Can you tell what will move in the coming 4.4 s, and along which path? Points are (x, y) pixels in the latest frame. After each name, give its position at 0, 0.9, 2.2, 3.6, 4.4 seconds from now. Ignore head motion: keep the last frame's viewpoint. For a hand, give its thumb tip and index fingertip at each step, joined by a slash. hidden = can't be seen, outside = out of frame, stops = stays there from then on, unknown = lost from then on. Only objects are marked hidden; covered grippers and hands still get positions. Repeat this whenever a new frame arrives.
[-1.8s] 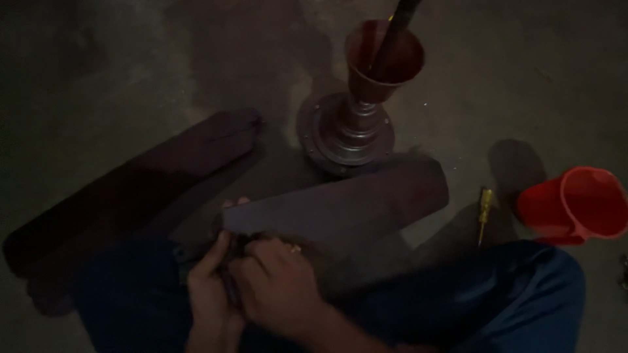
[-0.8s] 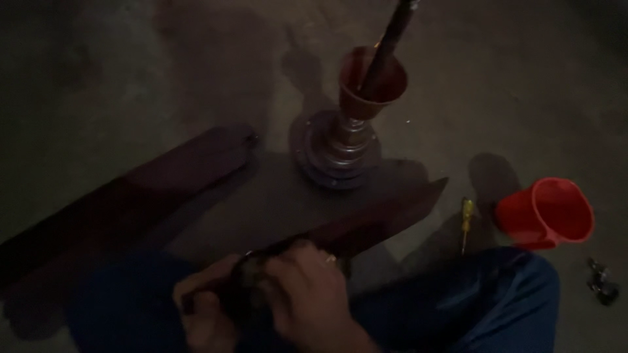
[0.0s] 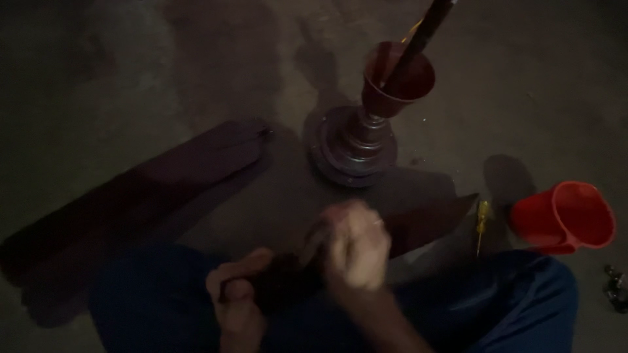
dark maroon ceiling fan blade: (319, 263) (338, 261) (332, 266) (333, 269) (297, 277)
small dark cleaning rag: (319, 235) (349, 246) (339, 245) (340, 249) (303, 260)
left hand: (242, 282)/(262, 282) (253, 279)/(283, 276) (256, 282)/(289, 265) (262, 282)/(288, 272) (266, 272)/(278, 266)
right hand: (336, 213)/(329, 216) (351, 236)/(346, 230) (333, 240)/(326, 233) (344, 243)/(334, 232) (320, 256)/(313, 245)

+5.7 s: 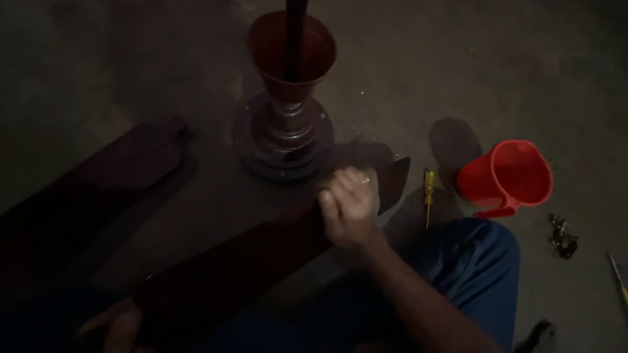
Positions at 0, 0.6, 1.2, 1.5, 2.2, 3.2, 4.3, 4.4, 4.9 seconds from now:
dark maroon ceiling fan blade: (267, 253) (265, 244) (247, 246) (263, 244) (233, 259) (248, 250) (249, 234) (248, 236) (267, 215)
small dark cleaning rag: (334, 181) (398, 175) (390, 178) (354, 195) (247, 247) (284, 239) (333, 196) (351, 201) (402, 174)
left hand: (118, 297)/(129, 288) (106, 283)/(124, 262) (91, 273)/(118, 239) (130, 276)/(130, 265) (113, 291)/(119, 277) (113, 278)/(127, 267) (82, 279)/(118, 265) (84, 276)/(122, 262) (76, 255)/(127, 247)
right hand: (330, 189)/(331, 190) (414, 150)/(409, 158) (398, 165)/(396, 165) (209, 327)/(196, 319) (251, 265)/(256, 265) (287, 231)/(297, 235) (345, 187)/(345, 192) (364, 178)/(362, 185) (429, 146)/(420, 167)

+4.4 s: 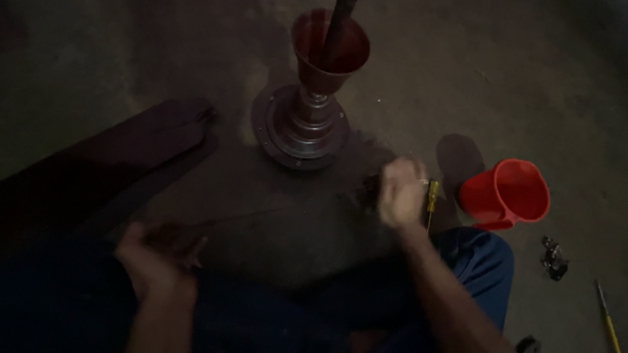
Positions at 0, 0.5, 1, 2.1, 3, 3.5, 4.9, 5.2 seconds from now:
dark maroon ceiling fan blade: (280, 209) (301, 191) (292, 203) (280, 209) (276, 197) (283, 208) (284, 201) (284, 197)
small dark cleaning rag: (373, 191) (419, 175) (407, 177) (344, 189) (260, 229) (400, 207) (399, 196) (400, 177)
left hand: (136, 221)/(165, 216) (138, 198)/(169, 204) (157, 202)/(153, 199) (161, 203)/(161, 202) (156, 206)/(171, 200) (155, 206)/(161, 206) (156, 203)/(169, 201) (158, 203)/(170, 206)
right hand: (388, 171)/(384, 178) (447, 152)/(435, 171) (429, 148)/(421, 160) (357, 194)/(348, 179) (290, 244)/(278, 236) (403, 211)/(406, 207) (404, 197)/(411, 194) (404, 177)/(401, 169)

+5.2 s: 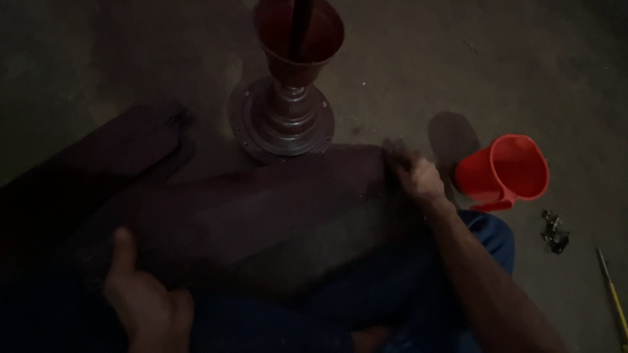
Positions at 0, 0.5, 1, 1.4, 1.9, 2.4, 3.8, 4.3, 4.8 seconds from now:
small dark cleaning rag: (394, 169) (397, 172) (342, 193) (340, 198) (328, 218) (345, 216) (358, 204) (360, 203) (384, 187)
left hand: (115, 232)/(137, 229) (116, 229)/(126, 229) (110, 232)/(120, 222) (112, 231)/(124, 227) (140, 228)/(128, 224) (144, 225)/(137, 226) (140, 226)/(138, 223) (143, 227)/(138, 229) (142, 230)/(142, 229)
right hand: (398, 168)/(395, 160) (394, 173)/(402, 160) (350, 194)/(348, 182) (344, 200)/(344, 192) (323, 225)/(330, 213) (339, 221)/(350, 211) (370, 199)/(376, 191) (366, 203)/(371, 197) (388, 181)/(393, 175)

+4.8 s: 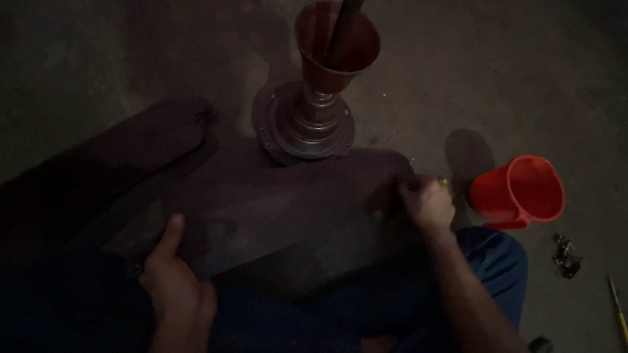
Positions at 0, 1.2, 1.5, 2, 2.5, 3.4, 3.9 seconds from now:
dark maroon ceiling fan blade: (292, 208) (299, 208) (297, 207) (275, 211) (293, 203) (321, 212) (317, 214)
small dark cleaning rag: (397, 194) (348, 207) (364, 201) (285, 196) (190, 220) (254, 229) (220, 244)
left hand: (178, 213)/(171, 214) (185, 212)/(161, 211) (185, 210)/(171, 211) (186, 205)/(180, 226) (154, 217)/(192, 201) (157, 227)/(206, 198) (172, 227)/(209, 205)
right hand: (402, 188)/(406, 183) (358, 200)/(358, 191) (366, 187)/(375, 181) (292, 187)/(288, 178) (203, 201)/(192, 195) (260, 222)/(248, 218) (225, 235)/(215, 228)

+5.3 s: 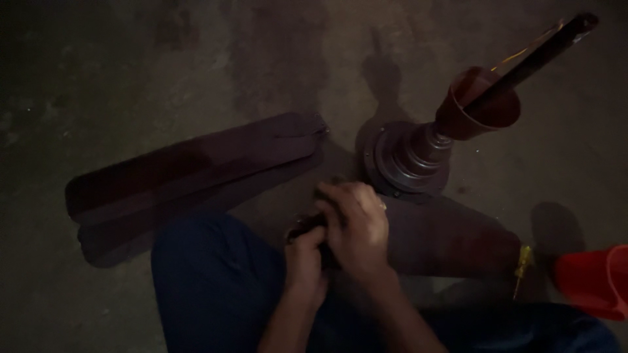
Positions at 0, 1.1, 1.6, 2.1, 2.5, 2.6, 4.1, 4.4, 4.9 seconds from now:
dark maroon ceiling fan blade: (414, 237) (386, 239) (381, 237) (385, 233) (383, 234) (385, 234) (373, 232) (374, 235) (380, 237)
small dark cleaning rag: (329, 211) (466, 240) (466, 261) (481, 255) (480, 255) (480, 252) (383, 218) (377, 217) (385, 224)
left hand: (327, 231)/(330, 224) (304, 230)/(295, 202) (298, 227)/(287, 204) (294, 228)/(286, 210) (294, 229)/(287, 211) (301, 226)/(293, 204) (305, 230)/(300, 210) stops
right hand: (335, 205)/(335, 194) (474, 234)/(481, 227) (482, 256)/(487, 250) (499, 258)/(503, 257) (497, 258)/(500, 255) (495, 246)/(498, 243) (389, 217)/(389, 214) (386, 225)/(382, 217) (394, 224)/(391, 220)

